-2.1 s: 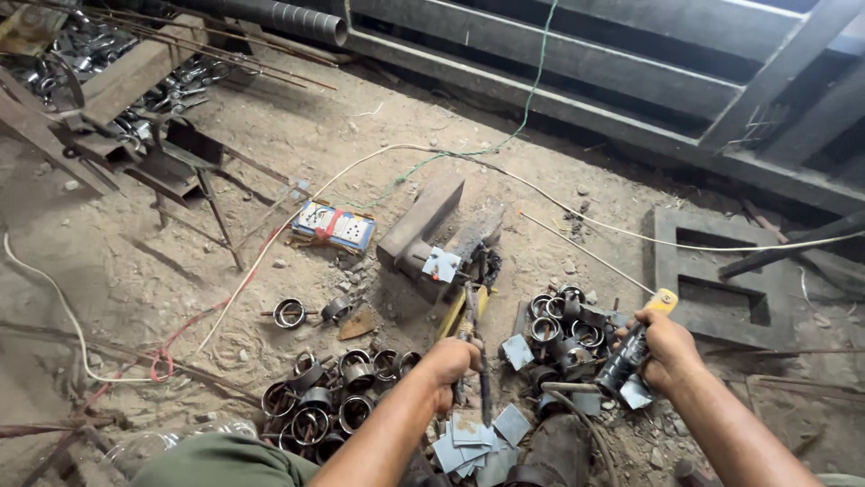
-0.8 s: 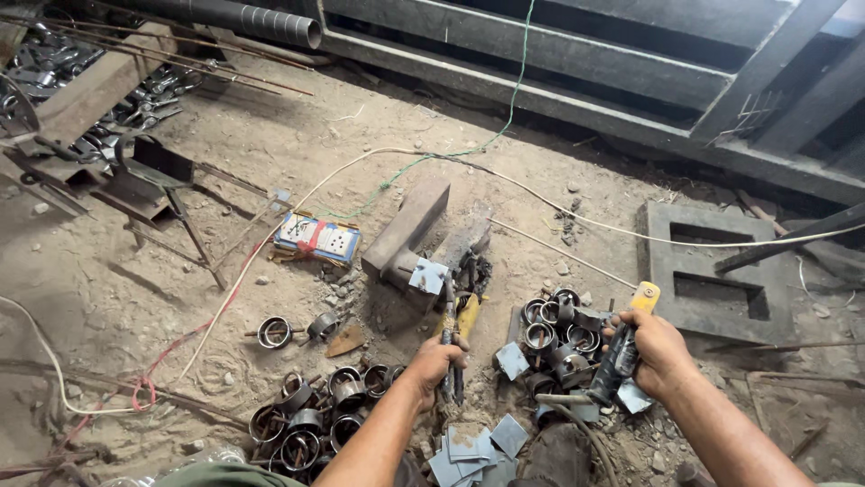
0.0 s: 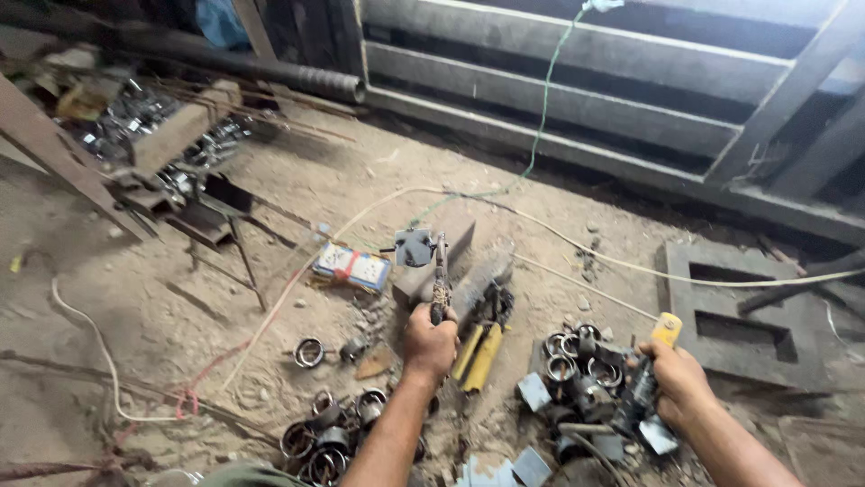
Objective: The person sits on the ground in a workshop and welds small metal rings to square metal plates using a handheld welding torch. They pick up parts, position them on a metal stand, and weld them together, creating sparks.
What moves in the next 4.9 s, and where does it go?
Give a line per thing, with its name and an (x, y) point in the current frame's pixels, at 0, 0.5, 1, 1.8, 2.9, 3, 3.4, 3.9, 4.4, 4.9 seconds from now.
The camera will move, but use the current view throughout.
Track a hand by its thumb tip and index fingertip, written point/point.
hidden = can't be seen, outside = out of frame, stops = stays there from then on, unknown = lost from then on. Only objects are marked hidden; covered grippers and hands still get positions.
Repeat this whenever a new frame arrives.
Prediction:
pliers with twine-wrapped handle: (441, 287) (413, 259) (421, 261) (489, 344) (545, 407) (554, 404) (501, 366) (258, 266) (245, 256) (246, 249)
yellow and black welding electrode holder: (647, 369) (648, 367) (648, 367) (678, 356) (719, 346) (719, 345) (706, 348) (656, 365) (670, 365) (649, 361)
metal ring with welded square plate: (412, 248) (377, 211) (389, 210) (477, 311) (583, 362) stops
left hand: (449, 321)/(451, 318) (420, 291)/(421, 287) (426, 301)/(433, 299) (482, 383)/(485, 387) (534, 435)/(527, 436) (551, 428)/(540, 431) (507, 382)/(515, 374) (284, 310)/(289, 292) (268, 293)/(272, 274) (272, 283)/(278, 262)
right hand: (647, 346)/(641, 349) (648, 340)/(642, 345) (648, 342)/(643, 346) (674, 332)/(683, 329) (714, 319)/(733, 312) (710, 317)/(730, 309) (704, 325)/(709, 318) (649, 338)/(647, 343) (662, 324)/(660, 322) (438, 399)/(425, 400)

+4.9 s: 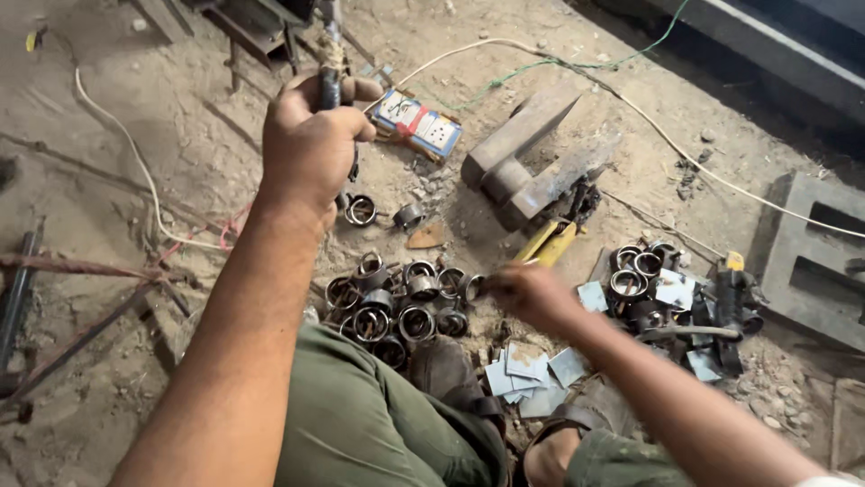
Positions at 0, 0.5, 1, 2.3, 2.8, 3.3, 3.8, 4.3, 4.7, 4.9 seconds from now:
pliers with twine-wrapped handle: (333, 65) (330, 63) (339, 55) (316, 66) (328, 73) (400, 172) (401, 229) (401, 277) stops
steel ring: (416, 323) (418, 321) (426, 307) hidden hidden (338, 184) stops
steel ring with cross pin: (409, 216) (409, 216) (409, 216) (409, 216) (422, 211) (516, 202) (611, 240) (754, 285) (737, 272) (670, 249)
left hand: (361, 123)/(370, 95) (359, 124)/(368, 95) (367, 128)/(375, 96) (348, 129)/(355, 104) (351, 132)/(361, 118) (395, 202)/(395, 197) (551, 271)/(528, 179) (690, 329)/(673, 245) (677, 326)/(666, 246) (620, 303)/(607, 210)
right hand: (498, 293)/(484, 291) (418, 347)/(418, 303) (421, 322)/(428, 290) (441, 225)/(431, 196) (431, 220)/(433, 208) (532, 208)/(515, 193) (613, 219)/(584, 219) (704, 335)/(684, 244) (703, 320)/(649, 246) (640, 293)/(632, 239)

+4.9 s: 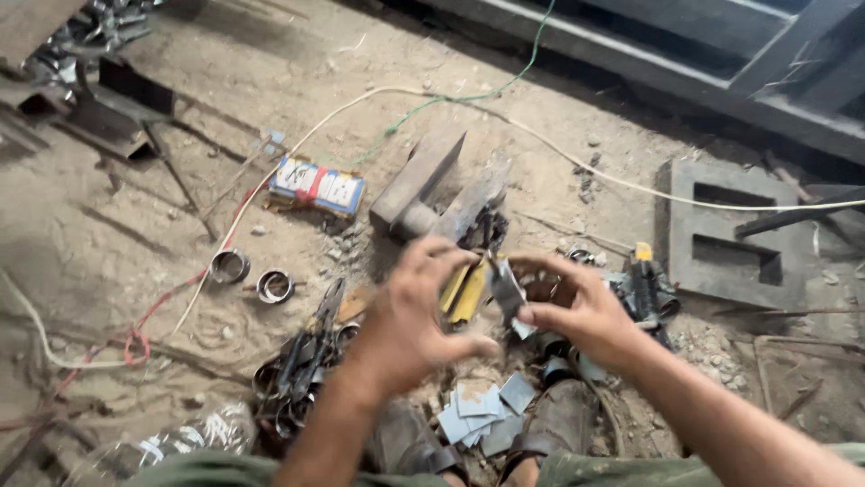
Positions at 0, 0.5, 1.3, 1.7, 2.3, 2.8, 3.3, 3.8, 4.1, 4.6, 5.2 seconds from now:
steel ring with cross pin: (507, 288) (438, 215) (436, 223) stops
square metal plate: (477, 399) (477, 399) (477, 399) (477, 399) (470, 387) (466, 392) (465, 357) (498, 174) (486, 191) (430, 234) (450, 216)
left hand: (496, 339)/(467, 248) (412, 316)/(386, 279) (318, 261)/(314, 232) (339, 269)/(325, 237) (350, 286)/(331, 249) (356, 291)/(339, 248) (359, 300)/(344, 257) (371, 303)/(357, 268) (391, 279)/(376, 253) (406, 233)/(405, 235) (383, 221)/(359, 212)
right hand: (515, 322)/(507, 264) (440, 239)/(446, 198) (446, 328)/(448, 324) (470, 392)/(468, 375) (488, 403)/(473, 378) (482, 409)/(477, 384) (479, 354)/(474, 347) (506, 187)/(509, 188) (506, 187)/(505, 191) (447, 229)/(444, 221) (453, 240)/(467, 206)

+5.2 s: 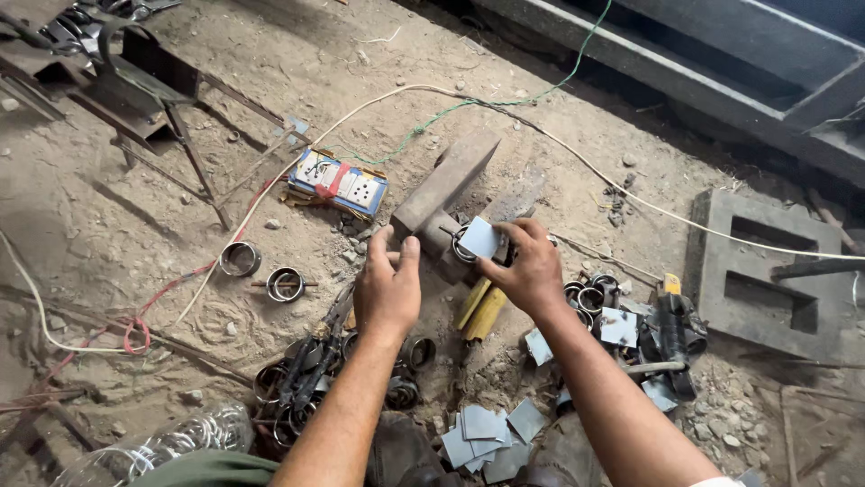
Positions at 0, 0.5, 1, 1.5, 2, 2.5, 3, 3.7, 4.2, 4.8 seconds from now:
square metal plate: (480, 238) (468, 240) (470, 243) (470, 241) (471, 242) (470, 243) (470, 245) (482, 232) (430, 289) (472, 242)
left hand: (413, 241)/(387, 227) (420, 242)/(397, 229) (425, 250)/(401, 231) (429, 252)/(405, 232) (431, 255)/(405, 232) (430, 255)/(404, 232) (431, 258)/(404, 231) (429, 258)/(408, 239) (428, 284)/(423, 273) (435, 277)/(383, 221)
right hand: (481, 264)/(498, 229) (473, 263)/(488, 229) (469, 267)/(490, 228) (470, 264)/(488, 229) (470, 264)/(487, 229) (470, 265)/(486, 229) (466, 270)/(492, 219) (471, 257)/(511, 209) (443, 311)/(436, 262) (467, 265)/(485, 230)

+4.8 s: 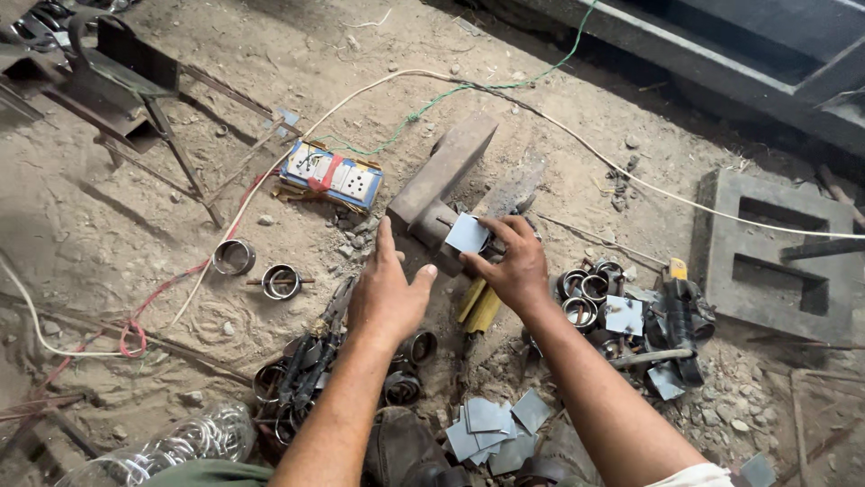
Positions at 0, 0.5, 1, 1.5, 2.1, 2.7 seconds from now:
left hand: (430, 272)/(374, 216) (432, 278)/(384, 223) (432, 278)/(388, 227) (431, 279)/(389, 228) (431, 279)/(389, 228) (358, 222)/(345, 224)
right hand: (464, 258)/(481, 221) (463, 256)/(484, 222) (466, 256)/(486, 222) (462, 262)/(494, 207) (463, 261)/(496, 202) (407, 396)/(408, 383)

